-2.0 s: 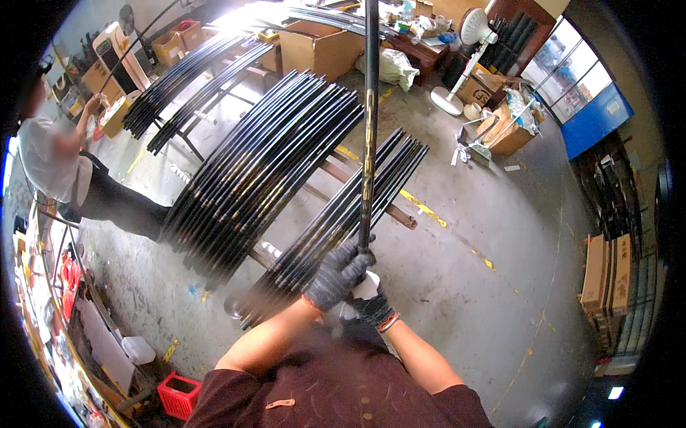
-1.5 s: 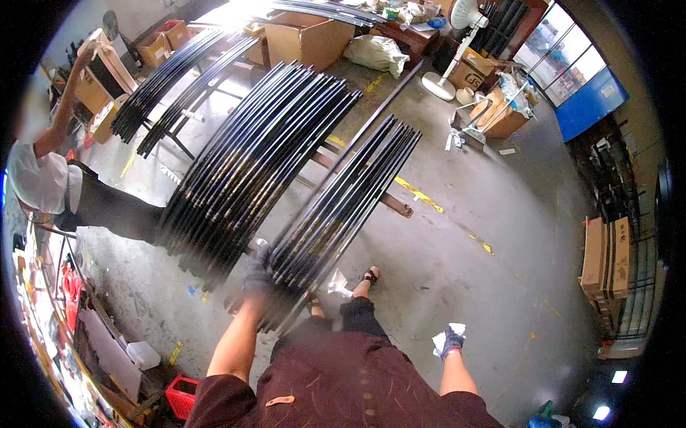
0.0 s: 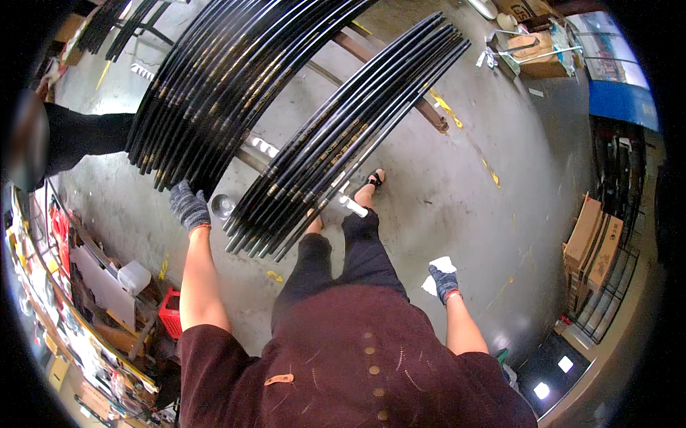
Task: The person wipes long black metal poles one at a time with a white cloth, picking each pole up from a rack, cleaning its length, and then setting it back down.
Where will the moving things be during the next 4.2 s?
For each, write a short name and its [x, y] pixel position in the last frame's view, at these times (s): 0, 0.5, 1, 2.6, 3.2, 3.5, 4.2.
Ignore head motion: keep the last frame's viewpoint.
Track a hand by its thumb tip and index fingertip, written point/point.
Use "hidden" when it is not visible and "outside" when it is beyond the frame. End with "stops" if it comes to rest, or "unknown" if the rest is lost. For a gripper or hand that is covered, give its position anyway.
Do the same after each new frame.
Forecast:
white cloth: [438, 274] [434, 278] [365, 178] [414, 140] [387, 222] [462, 275] [462, 282]
long black metal pole: hidden [245, 70] [398, 98] [526, 50] [414, 38] outside [330, 103]
left hand: [198, 192]/[183, 181] [194, 188]/[185, 173] [309, 209]/[305, 206] [376, 203]/[373, 184] [425, 158]/[428, 135] [284, 126]/[275, 106] [265, 177]/[253, 166]
right hand: [431, 268]/[432, 266] [428, 270]/[430, 269] [381, 176]/[365, 173] [424, 129]/[444, 122] [367, 233]/[374, 218] [456, 269]/[458, 268] [458, 274]/[462, 269]

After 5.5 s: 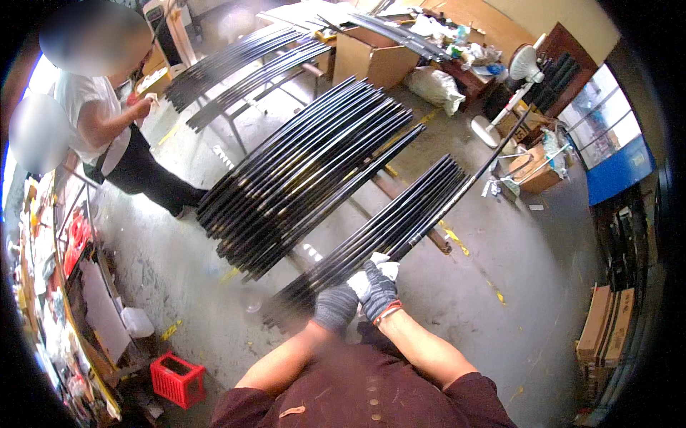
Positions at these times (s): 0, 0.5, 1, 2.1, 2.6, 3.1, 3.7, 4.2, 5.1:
white cloth: [374, 275] [546, 247] [579, 254] [377, 311] [450, 363] [461, 372] [458, 343] [387, 277] [584, 284]
long black metal pole: [461, 193] [448, 283] [456, 300] [407, 162] [366, 190] [351, 228] hidden hidden hidden
long black metal pole: hidden hidden hidden hidden hidden hidden [328, 210] [488, 209] [461, 317]
left hand: [354, 298]/[349, 293] [227, 305]/[228, 304] [232, 324]/[228, 321] [402, 263]/[404, 252] [294, 268]/[294, 255] [291, 273]/[286, 263] [256, 282]/[250, 276] [354, 296]/[352, 293] [225, 306]/[221, 304]
right hand: [375, 262]/[374, 265] [553, 232]/[545, 234] [590, 242]/[578, 258] [361, 322]/[367, 294] [449, 357]/[450, 354] [459, 368]/[458, 368] [461, 336]/[461, 331] [388, 268]/[383, 268] [594, 274]/[582, 290]

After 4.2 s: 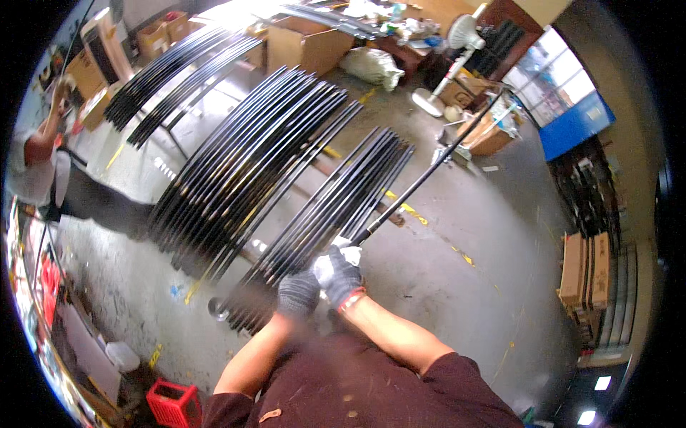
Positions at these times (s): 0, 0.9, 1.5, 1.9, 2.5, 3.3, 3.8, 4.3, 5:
white cloth: [338, 259] [549, 231] [396, 270] [361, 299] [444, 353] [429, 314] [352, 251] [525, 229] [380, 245]
long black metal pole: [429, 172] [422, 286] [461, 186] [355, 152] [316, 196] hidden hidden hidden hidden
long black metal pole: hidden hidden hidden hidden hidden [284, 191] [436, 185] [394, 278] [467, 171]
left hand: [308, 284]/[306, 282] [191, 320]/[187, 319] [365, 314]/[371, 296] [365, 253]/[365, 236] [263, 264]/[265, 251] [226, 283]/[221, 278] [330, 279]/[332, 272] [169, 296]/[171, 293] [353, 288]/[353, 275]
right hand: [336, 250]/[331, 250] [558, 220]/[548, 238] [385, 262]/[389, 262] [343, 309]/[339, 293] [437, 355]/[437, 349] [434, 307]/[432, 302] [342, 241]/[345, 242] [532, 219]/[523, 222] [389, 234]/[381, 232]

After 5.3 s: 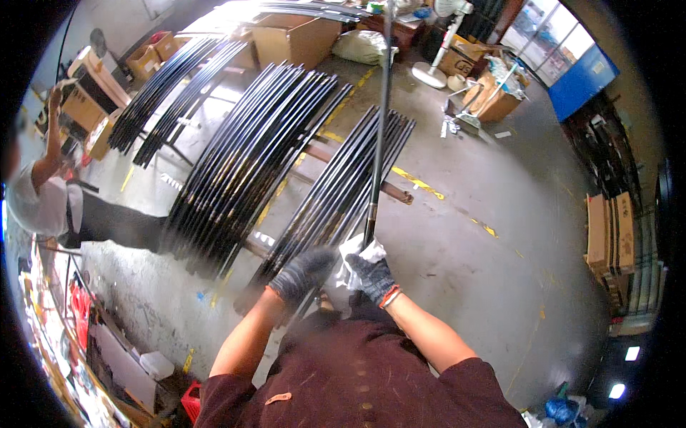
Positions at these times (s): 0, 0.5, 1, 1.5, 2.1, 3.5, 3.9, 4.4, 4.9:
white cloth: [359, 257] [377, 284] [461, 324] [467, 322] [466, 316] [438, 294] [464, 328] [380, 253] [508, 229]
long black metal pole: [383, 128] [232, 124] [317, 184] [306, 204] hidden hidden hidden hidden hidden
long black metal pole: hidden hidden hidden [272, 190] [276, 178] [293, 182] [286, 192] [367, 226] [420, 257]
left hand: [336, 274]/[337, 253] [254, 187]/[250, 173] [267, 269]/[267, 256] [270, 271]/[262, 263] [234, 270]/[231, 265] [255, 290]/[242, 286] [254, 285]/[245, 280] [334, 280]/[332, 273] [217, 301]/[216, 298]
right hand: [344, 255]/[349, 254] [368, 292]/[370, 285] [457, 314]/[454, 316] [460, 314]/[462, 313] [460, 308]/[461, 306] [434, 292]/[431, 287] [461, 319]/[458, 317] [394, 250]/[386, 250] [522, 220]/[511, 224]

